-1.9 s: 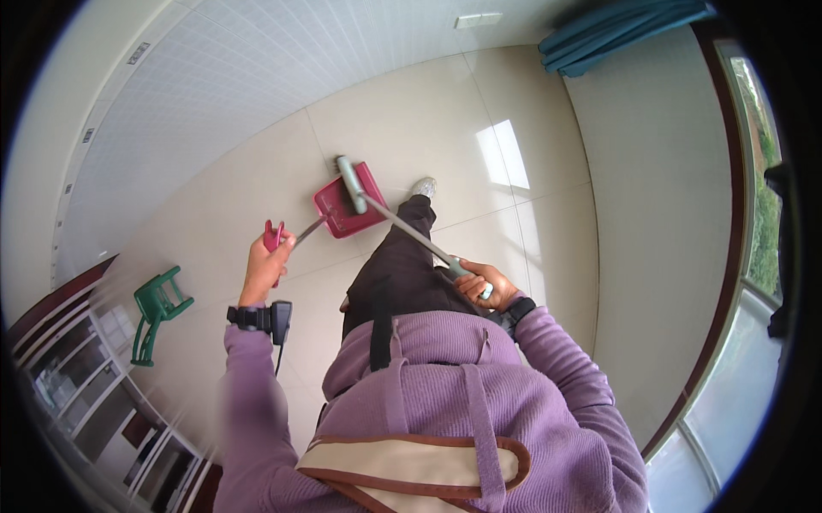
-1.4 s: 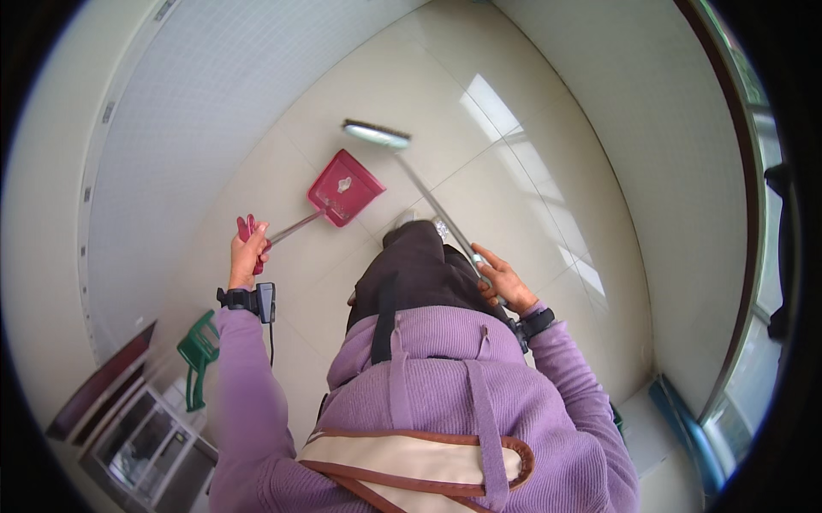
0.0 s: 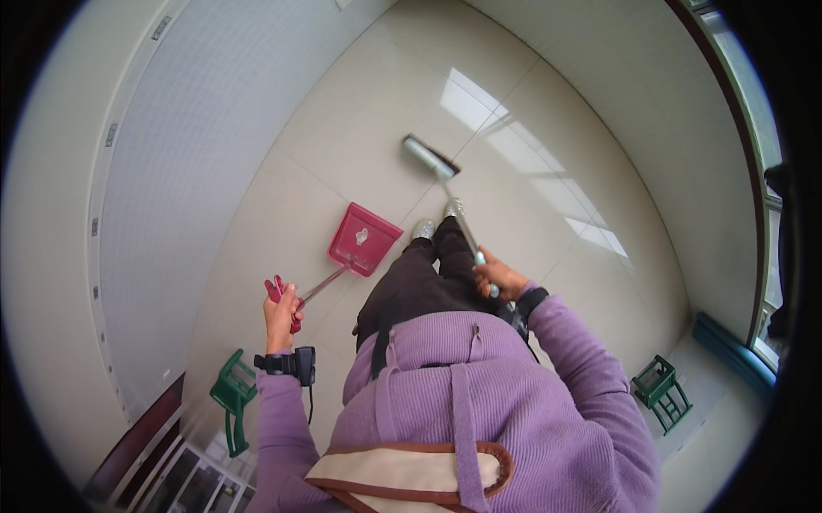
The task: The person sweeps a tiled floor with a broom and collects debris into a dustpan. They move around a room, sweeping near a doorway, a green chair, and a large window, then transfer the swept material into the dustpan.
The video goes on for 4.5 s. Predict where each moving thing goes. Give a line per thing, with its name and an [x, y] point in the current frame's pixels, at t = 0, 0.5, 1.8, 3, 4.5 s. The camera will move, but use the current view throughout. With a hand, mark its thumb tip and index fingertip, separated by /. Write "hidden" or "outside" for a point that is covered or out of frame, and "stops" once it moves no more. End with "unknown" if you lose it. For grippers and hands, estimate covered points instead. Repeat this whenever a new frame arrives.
red long-handled dustpan: [362, 241] [364, 255] [277, 255] [298, 247] [627, 162]
pale green broom with metal handle: [456, 214] [410, 247] [347, 217] [383, 221] [636, 254]
left hand: [292, 285]/[291, 290] [290, 273]/[288, 285] [275, 286]/[282, 287] [279, 276]/[283, 275] [593, 85]/[585, 90]
right hand: [473, 270]/[478, 248] [479, 299]/[467, 276] [432, 214]/[420, 199] [476, 228]/[471, 221] [621, 285]/[617, 291]

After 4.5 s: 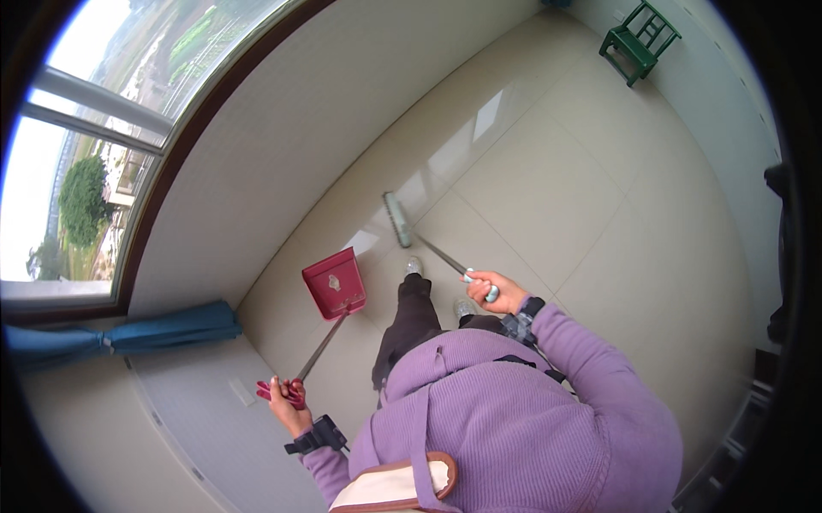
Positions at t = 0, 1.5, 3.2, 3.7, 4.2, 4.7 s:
red long-handled dustpan: [335, 285] [490, 357] [612, 74] [572, 75] [564, 82] [553, 89]
pale green broom with metal handle: [435, 250] [587, 435] [667, 185] [660, 180] [615, 175] [588, 165]
left hand: [272, 378]/[278, 382] [382, 374]/[374, 383] [578, 48]/[574, 52] [553, 59]/[547, 67] [550, 58]/[544, 64] [543, 66]/[536, 72]
right hand: [470, 271]/[477, 277] [592, 420]/[594, 423] [669, 199]/[672, 207] [659, 207]/[663, 209] [606, 210]/[608, 207] [627, 227]/[619, 224]

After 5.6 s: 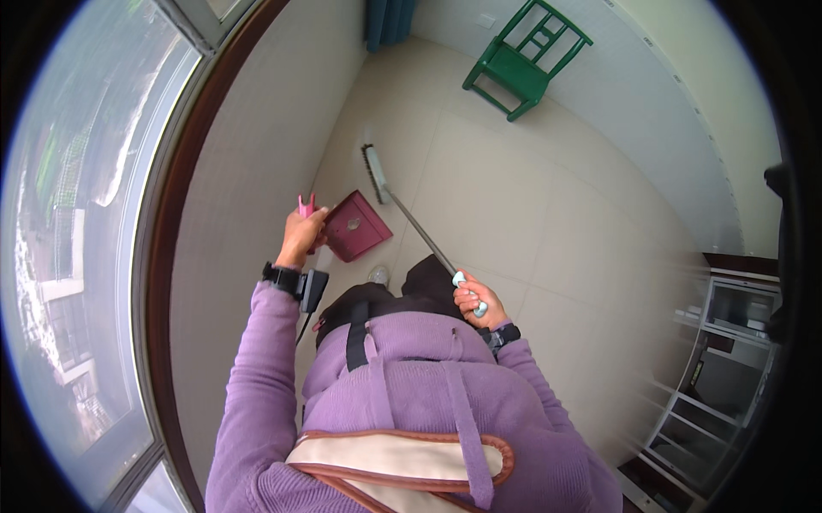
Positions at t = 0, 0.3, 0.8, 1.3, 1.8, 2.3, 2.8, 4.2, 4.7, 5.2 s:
red long-handled dustpan: [355, 227] [361, 212] [382, 176] [384, 170] [380, 165] [374, 165] [361, 161] [342, 239] [341, 247] [337, 224]
pale green broom with metal handle: [416, 224] [497, 216] [540, 198] [526, 129] [485, 133] [450, 104] [434, 123] [415, 142] [382, 166] [428, 146]
left hand: [324, 207]/[321, 215] [315, 212]/[312, 216] [309, 212]/[305, 211] [303, 213]/[301, 212] [308, 219]/[302, 218] [311, 212]/[305, 211] [321, 220]/[312, 218] [313, 341]/[312, 341] [317, 343]/[314, 345] [308, 290]/[307, 292]
right hand: [463, 283]/[460, 269] [501, 247]/[506, 247] [537, 195]/[541, 199] [531, 145]/[538, 147] [491, 170]/[494, 161] [487, 139]/[483, 129] [467, 161]/[461, 153] [489, 142]/[480, 140] [446, 151]/[435, 150] [504, 144]/[493, 143]

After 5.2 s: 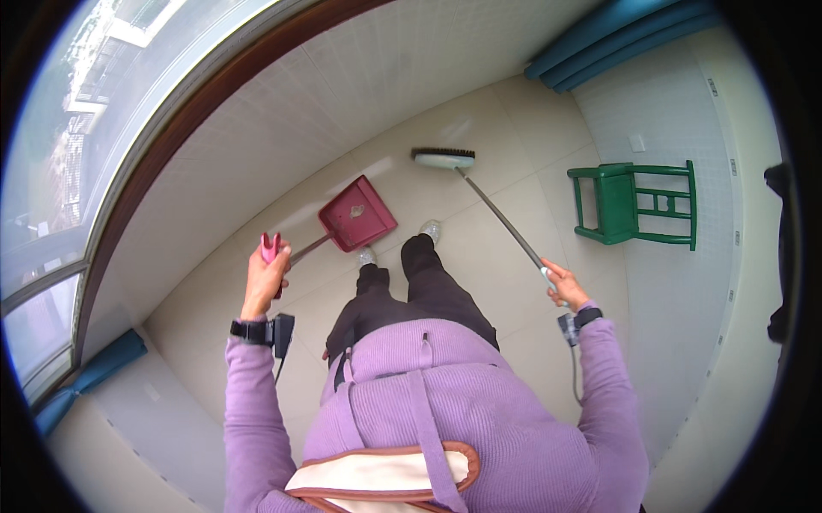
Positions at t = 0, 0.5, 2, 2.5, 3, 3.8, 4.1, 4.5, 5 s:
red long-handled dustpan: [357, 214] [361, 212] [291, 270] [264, 298] [256, 274] [256, 283] [250, 279] [236, 297] [251, 314]
pale green broom with metal handle: [493, 209] [451, 231] [393, 218] [334, 233] [313, 220] [295, 268] [345, 205] [364, 230] [303, 264]
left hand: [286, 249]/[286, 247] [322, 224]/[319, 226] [239, 316]/[242, 314] [235, 347]/[237, 346] [226, 325]/[231, 328] [220, 312]/[224, 313] [232, 310]/[234, 307] [228, 306]/[229, 305] [234, 311]/[238, 309]
right hand: [550, 270]/[544, 258] [471, 276]/[467, 266] [420, 266]/[423, 250] [386, 273]/[386, 257] [366, 240]/[366, 228] [360, 286]/[355, 273] [409, 253]/[407, 235] [403, 261]/[400, 252] [386, 294]/[379, 282]

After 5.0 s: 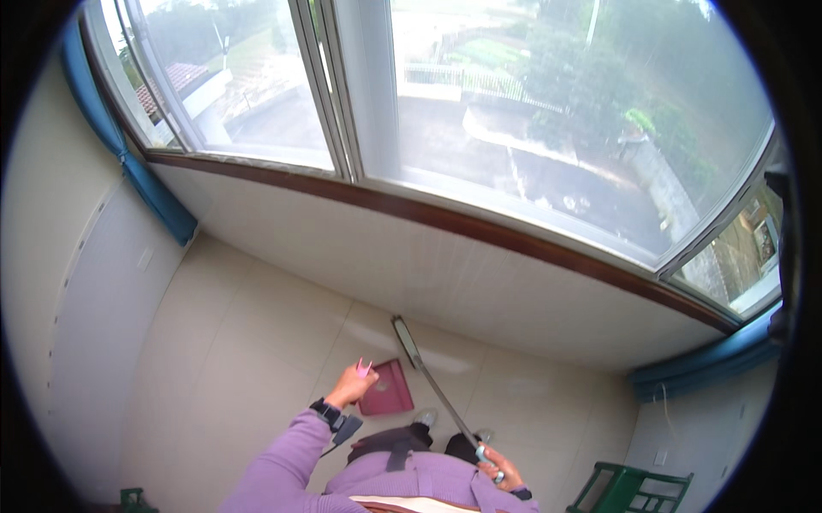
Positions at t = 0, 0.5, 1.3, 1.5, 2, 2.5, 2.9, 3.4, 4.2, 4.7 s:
red long-handled dustpan: [384, 389] [392, 399] [579, 415] [611, 425] [637, 404] [639, 392] [648, 396] stops
pale green broom with metal handle: [442, 396] [532, 439] outside outside outside [628, 450] [651, 436] [637, 440] [654, 437] [631, 444]
left hand: [378, 373]/[373, 375] [401, 367]/[392, 372] [567, 379]/[556, 373] [601, 371]/[593, 367] [641, 387]/[634, 382] [643, 383]/[635, 379] [652, 384]/[644, 381] [654, 383]/[646, 379] stops
right hand: [490, 453]/[482, 445] [534, 449]/[531, 456] outside outside outside [618, 486]/[613, 491] [641, 454]/[641, 457] [622, 456]/[621, 456] [647, 461]/[647, 461] [614, 467]/[615, 464]

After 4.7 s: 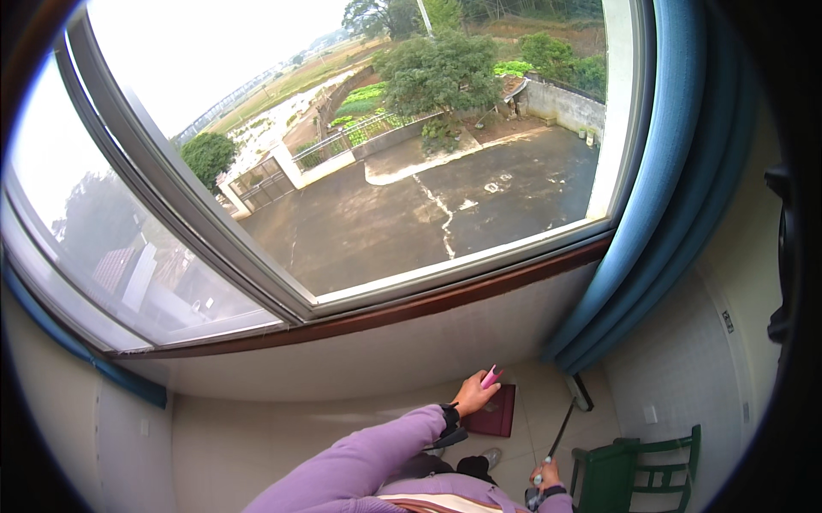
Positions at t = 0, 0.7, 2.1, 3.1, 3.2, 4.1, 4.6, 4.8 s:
red long-handled dustpan: [491, 410] [518, 409] [529, 418] [525, 420] [524, 420] [522, 422] [517, 423] [504, 426]
pale green broom with metal handle: [564, 427] [562, 428] [601, 453] [567, 457] [567, 455] [568, 449] [550, 446] [558, 428]
left hand: [498, 383]/[490, 377] [492, 383]/[485, 383] [486, 379]/[481, 378] [497, 387]/[491, 386] [497, 387]/[491, 386] [495, 388]/[488, 390] [462, 396]/[456, 391] [442, 394]/[435, 393]
right hand: [543, 463]/[547, 457] [560, 471]/[557, 466] [581, 481]/[585, 479] [555, 503]/[558, 495] [553, 500]/[557, 493] [543, 484]/[551, 479] [550, 492]/[545, 488] [539, 468]/[549, 462]

